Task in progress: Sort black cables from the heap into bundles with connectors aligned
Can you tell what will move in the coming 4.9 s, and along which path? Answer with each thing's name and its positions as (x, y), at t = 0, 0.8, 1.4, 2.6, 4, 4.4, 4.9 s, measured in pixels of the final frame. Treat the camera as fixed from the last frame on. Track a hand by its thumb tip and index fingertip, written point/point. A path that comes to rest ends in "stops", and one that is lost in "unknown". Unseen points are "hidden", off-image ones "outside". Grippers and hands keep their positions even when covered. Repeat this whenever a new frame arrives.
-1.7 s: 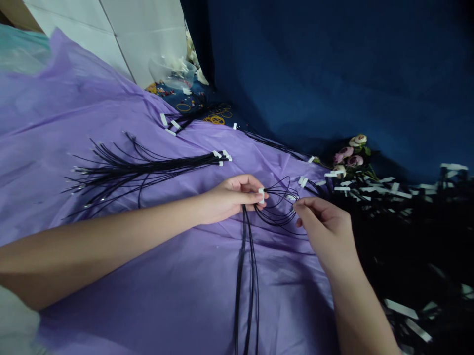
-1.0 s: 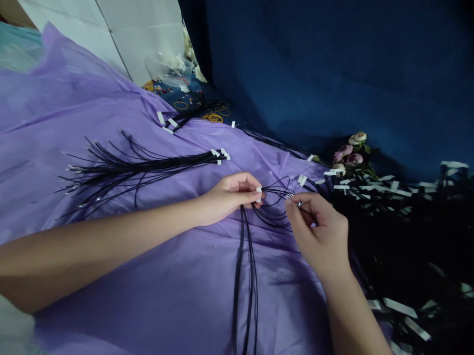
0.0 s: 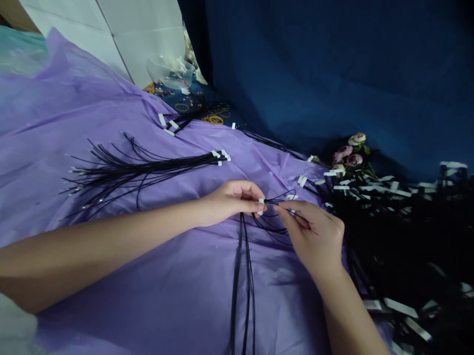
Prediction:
black cable harness with white connectors: (256, 215) (256, 215) (253, 203) stops
left hand: (267, 209)/(262, 203) (266, 209)/(263, 204) (261, 188)/(257, 186) (253, 180)/(253, 180) (255, 182)/(253, 181) stops
right hand: (281, 209)/(279, 209) (280, 209)/(277, 209) (284, 207)/(291, 196) (260, 231)/(248, 230) (361, 185)/(334, 185) (417, 195)/(352, 219) (291, 208)/(274, 258)

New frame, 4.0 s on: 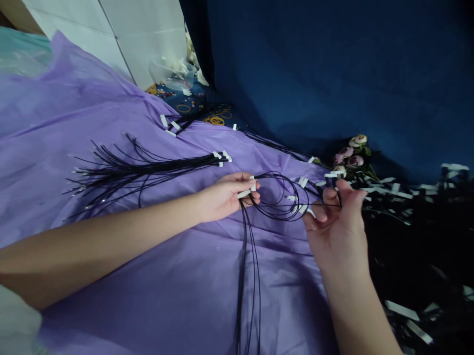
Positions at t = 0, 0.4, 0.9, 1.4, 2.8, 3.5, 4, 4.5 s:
black cable harness with white connectors: (253, 200) (252, 201) (254, 202) (254, 206) (254, 207) (254, 210) (255, 214) (255, 215)
left hand: (256, 184)/(255, 182) (257, 185)/(254, 182) (259, 185)/(257, 181) (262, 192)/(264, 188) (264, 196)/(265, 193) (266, 201)/(267, 197) (267, 206)/(268, 201) (268, 207)/(267, 202)
right hand: (362, 186)/(335, 187) (418, 197)/(353, 221) (292, 210)/(276, 259) (272, 216)/(272, 264) (270, 214)/(273, 254) (265, 220)/(270, 239) (270, 217)/(261, 229) (268, 217)/(260, 227)

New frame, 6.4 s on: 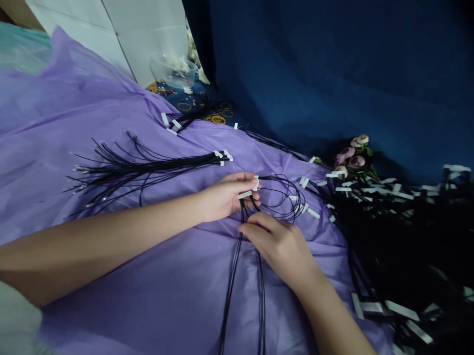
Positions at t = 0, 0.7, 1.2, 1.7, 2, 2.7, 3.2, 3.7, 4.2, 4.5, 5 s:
right hand: (253, 228)/(242, 230) (257, 228)/(248, 230) (257, 230)/(249, 232) (255, 231)/(249, 234) (255, 227)/(245, 232) (267, 217)/(262, 215) (291, 209)/(291, 210) (328, 203)/(319, 214) (323, 204)/(318, 210) (291, 210)/(296, 219) (296, 209)/(301, 218)

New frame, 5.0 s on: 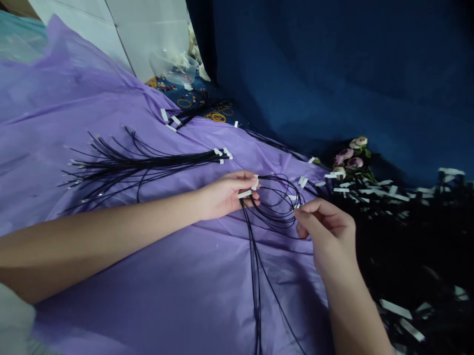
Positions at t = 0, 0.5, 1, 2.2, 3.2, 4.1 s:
black cable harness with white connectors: (253, 200) (252, 200) (252, 200) (254, 213) (247, 187) (247, 188)
left hand: (258, 183)/(257, 182) (260, 183)/(257, 181) (261, 183)/(258, 179) (267, 205)/(266, 199) (251, 169)/(247, 167) (251, 171)/(249, 169)
right hand: (295, 208)/(300, 218) (293, 207)/(298, 217) (283, 213)/(293, 227) (270, 215)/(269, 218) (265, 234)/(263, 238) (238, 251)/(247, 257)

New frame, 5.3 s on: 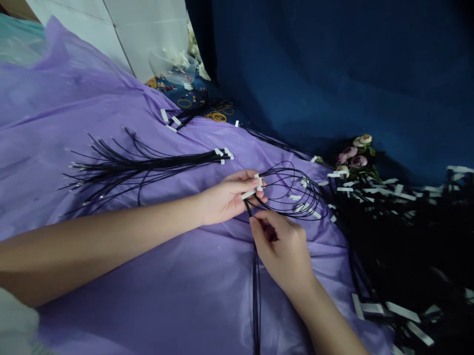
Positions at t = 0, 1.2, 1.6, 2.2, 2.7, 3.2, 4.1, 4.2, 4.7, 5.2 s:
black cable harness with white connectors: (256, 198) (259, 201) (256, 197) (255, 197) (254, 196) (254, 199) (257, 208) stops
left hand: (261, 183)/(258, 179) (266, 189)/(264, 186) (260, 181)/(259, 178) (257, 178)/(257, 176) (257, 179)/(256, 176) (261, 183)/(259, 180) (268, 192)/(266, 190) (268, 192)/(266, 191) (269, 196)/(267, 192) (268, 196)/(266, 192)
right hand: (257, 222)/(253, 225) (262, 221)/(257, 220) (257, 217)/(253, 217) (259, 231)/(257, 217) (337, 205)/(326, 204) (436, 208)/(400, 220) (282, 213)/(279, 218) (281, 214)/(278, 218) (281, 214)/(278, 218) (276, 214)/(274, 219)

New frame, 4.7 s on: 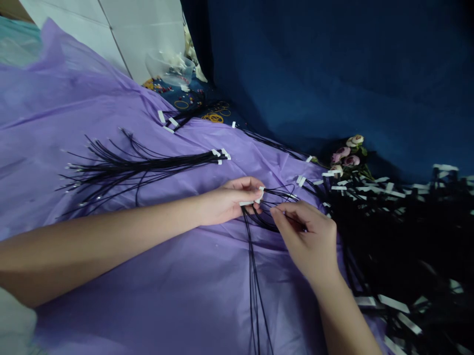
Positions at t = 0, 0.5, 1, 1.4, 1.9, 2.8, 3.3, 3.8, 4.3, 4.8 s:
left hand: (265, 195)/(264, 191) (265, 195)/(262, 192) (262, 188)/(258, 186) stops
right hand: (276, 212)/(275, 216) (272, 212)/(270, 217) (276, 213)/(275, 206) (257, 228)/(249, 227) (255, 227)/(248, 225) (252, 228)/(247, 232) (244, 230)/(246, 233) (251, 225)/(248, 233) (249, 229)/(246, 233) (252, 227)/(250, 232)

